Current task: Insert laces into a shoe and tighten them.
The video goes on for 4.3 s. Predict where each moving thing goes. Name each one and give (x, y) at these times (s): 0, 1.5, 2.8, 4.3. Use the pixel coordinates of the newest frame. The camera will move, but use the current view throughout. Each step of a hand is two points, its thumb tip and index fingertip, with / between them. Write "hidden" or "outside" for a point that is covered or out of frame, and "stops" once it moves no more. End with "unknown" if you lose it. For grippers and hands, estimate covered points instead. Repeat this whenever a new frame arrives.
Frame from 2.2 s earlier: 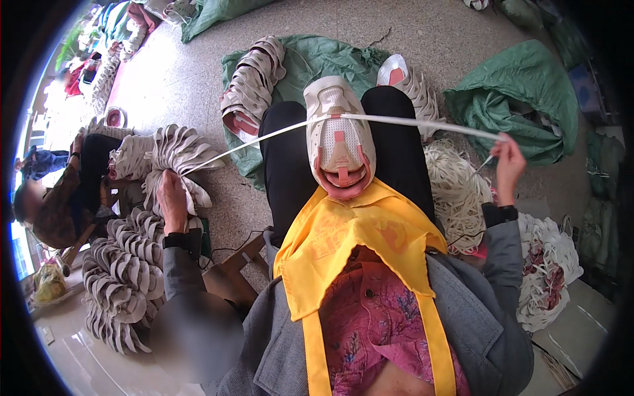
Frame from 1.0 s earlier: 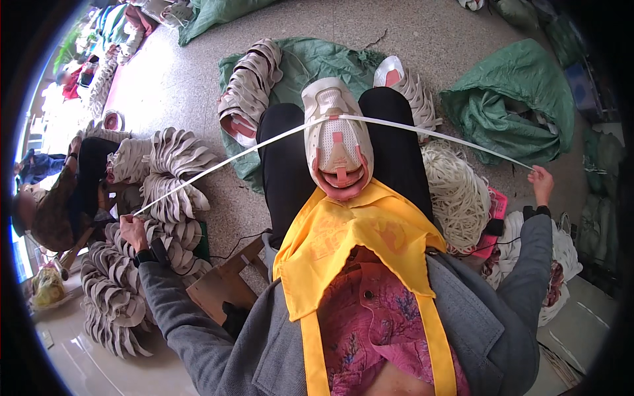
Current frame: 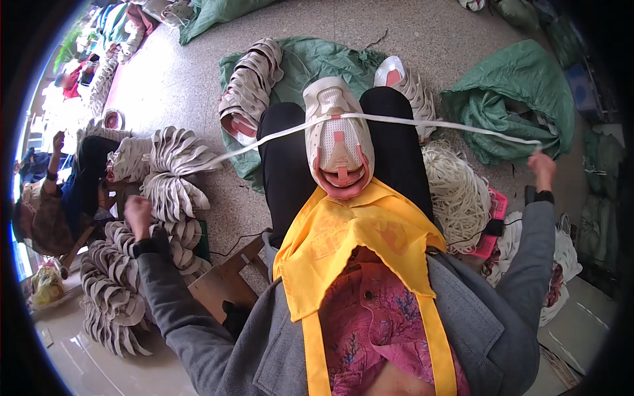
left hand: (152, 197)/(151, 197) (304, 128)/(299, 130) (315, 113)/(310, 113) (321, 116)/(315, 112)
right hand: (535, 153)/(532, 155) (357, 111)/(353, 100) (353, 113)/(355, 107) (355, 112)/(356, 108)

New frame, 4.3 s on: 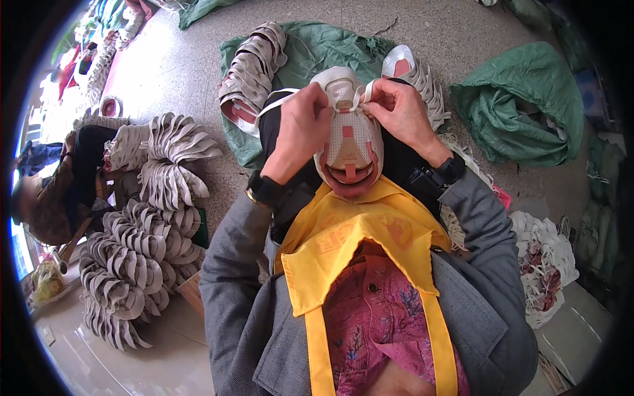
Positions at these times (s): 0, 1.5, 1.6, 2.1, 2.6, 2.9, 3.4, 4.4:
flat white shoelace: (347, 109) (303, 96) (302, 96) (304, 96) (302, 96) (301, 97) (299, 95) (344, 111)
left hand: (327, 107)/(321, 103) (360, 116)/(354, 110) (360, 116)/(356, 108) (356, 125)/(359, 110) (356, 125)/(356, 109) (355, 127)/(356, 111) (354, 125)/(354, 110) (330, 145)/(333, 130)
right hand: (363, 103)/(365, 100) (371, 118)/(370, 112) (372, 120)/(370, 112) (373, 120)/(371, 113) (366, 111)/(370, 106) stops

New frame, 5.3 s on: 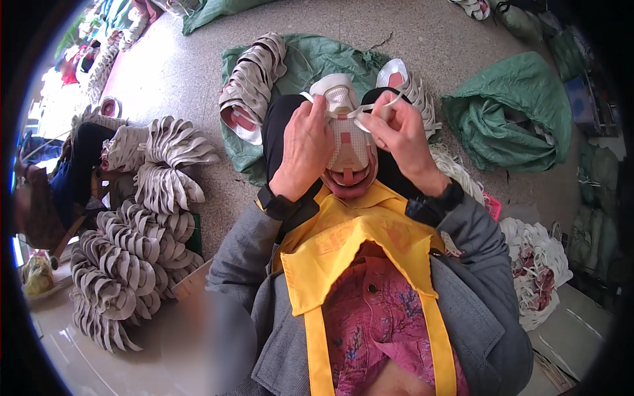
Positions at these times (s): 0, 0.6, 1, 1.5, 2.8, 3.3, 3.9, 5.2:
white and pink shoe upper: (346, 139) (340, 142) (340, 141) (338, 142) (366, 150) (366, 150) (366, 150) (344, 141)
flat white shoelace: (352, 115) (336, 127) (336, 128) (333, 127) (362, 116) (369, 120) (363, 118) (389, 133)
left hand: (325, 125)/(323, 103) (326, 126)/(326, 112) (330, 120)/(325, 112) (326, 121)/(323, 113) (353, 140)/(348, 133) (365, 124)/(364, 131) (358, 123)/(360, 125) (356, 129)/(345, 103)
right hand: (362, 113)/(369, 121) (341, 129)/(344, 128) (340, 127)/(343, 124) (336, 124)/(341, 120) (390, 122)/(383, 105) (374, 107)/(364, 106) (366, 117)/(361, 113) (472, 11)/(441, 29)

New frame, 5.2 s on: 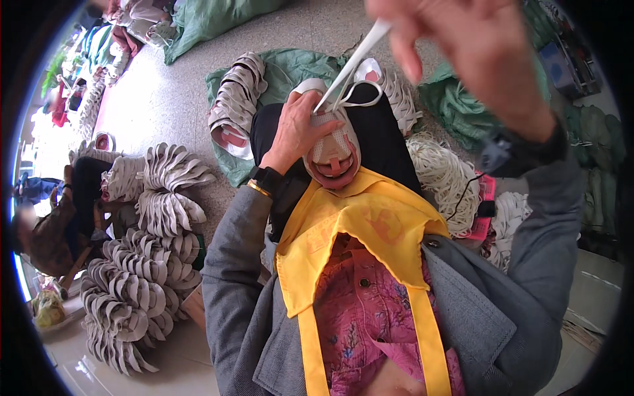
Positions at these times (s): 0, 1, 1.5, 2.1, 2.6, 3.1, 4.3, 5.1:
flat white shoelace: (337, 92) (344, 94) (339, 107) (321, 123) (326, 119) stops
left hand: (337, 125)/(323, 103) (318, 99)/(323, 92) (319, 121)/(308, 120) (242, 174)/(233, 189) (306, 120)/(299, 118) (304, 113)/(301, 108) (308, 114)/(305, 119) (309, 115)/(305, 122)
right hand: outside/(358, 10) (589, 71)/(586, 68) (585, 68)/(582, 63) (377, 112)/(375, 105) (347, 108)/(349, 105) (342, 116)/(344, 109) (336, 109)/(333, 105) (334, 99)/(332, 102)

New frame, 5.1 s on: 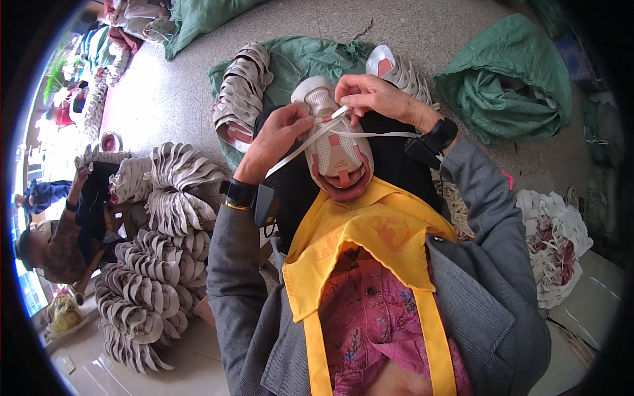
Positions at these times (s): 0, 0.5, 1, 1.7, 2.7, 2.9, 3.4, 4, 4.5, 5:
flat white shoelace: (331, 122) (331, 122) (330, 123) (334, 124) (329, 129) (328, 128) (324, 122) (311, 113) (329, 127) (332, 124)
left hand: (314, 118)/(310, 125) (309, 116)/(306, 124) (314, 122)/(310, 119) (316, 128)/(312, 118) (296, 158)/(287, 155) (302, 153)/(292, 153) (303, 129)/(298, 139) (303, 96)/(302, 113) (295, 150)/(291, 162) (291, 154)/(281, 149)
right hand: (340, 100)/(338, 102) (337, 102)/(337, 104) (356, 136)/(366, 135) (404, 143)/(409, 147) (348, 132)/(352, 120) (341, 137)/(349, 127) (345, 128)/(345, 125) (330, 127)/(330, 122) (373, 141)/(371, 137) (415, 129)/(412, 122)

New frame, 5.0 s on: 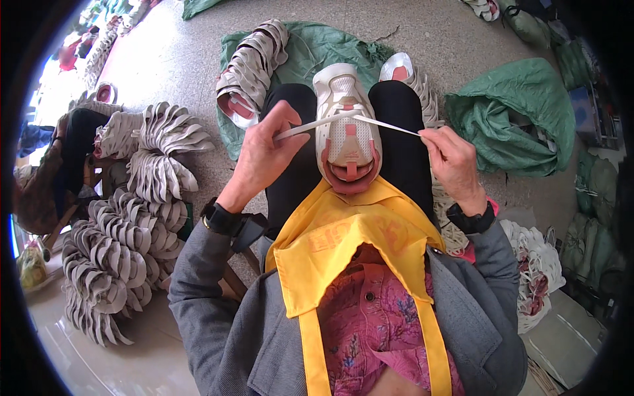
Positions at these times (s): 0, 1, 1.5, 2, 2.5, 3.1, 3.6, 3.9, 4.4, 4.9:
left hand: (300, 135)/(291, 128) (166, 155)/(163, 155) (119, 171)/(119, 178) (105, 144)/(105, 144) (300, 159)/(291, 162) (308, 114)/(302, 118) (313, 115)/(308, 117) (315, 108)/(310, 112) (316, 114)/(312, 114) (323, 112)/(309, 111)
right hand: (427, 139)/(426, 132) (517, 165)/(514, 158) (525, 171)/(522, 165) (508, 146)/(504, 149) (405, 150)/(398, 147) (378, 111)/(371, 95) (373, 114)/(372, 108) (370, 115)/(367, 111) (370, 115)/(369, 111) (371, 113)/(379, 110)

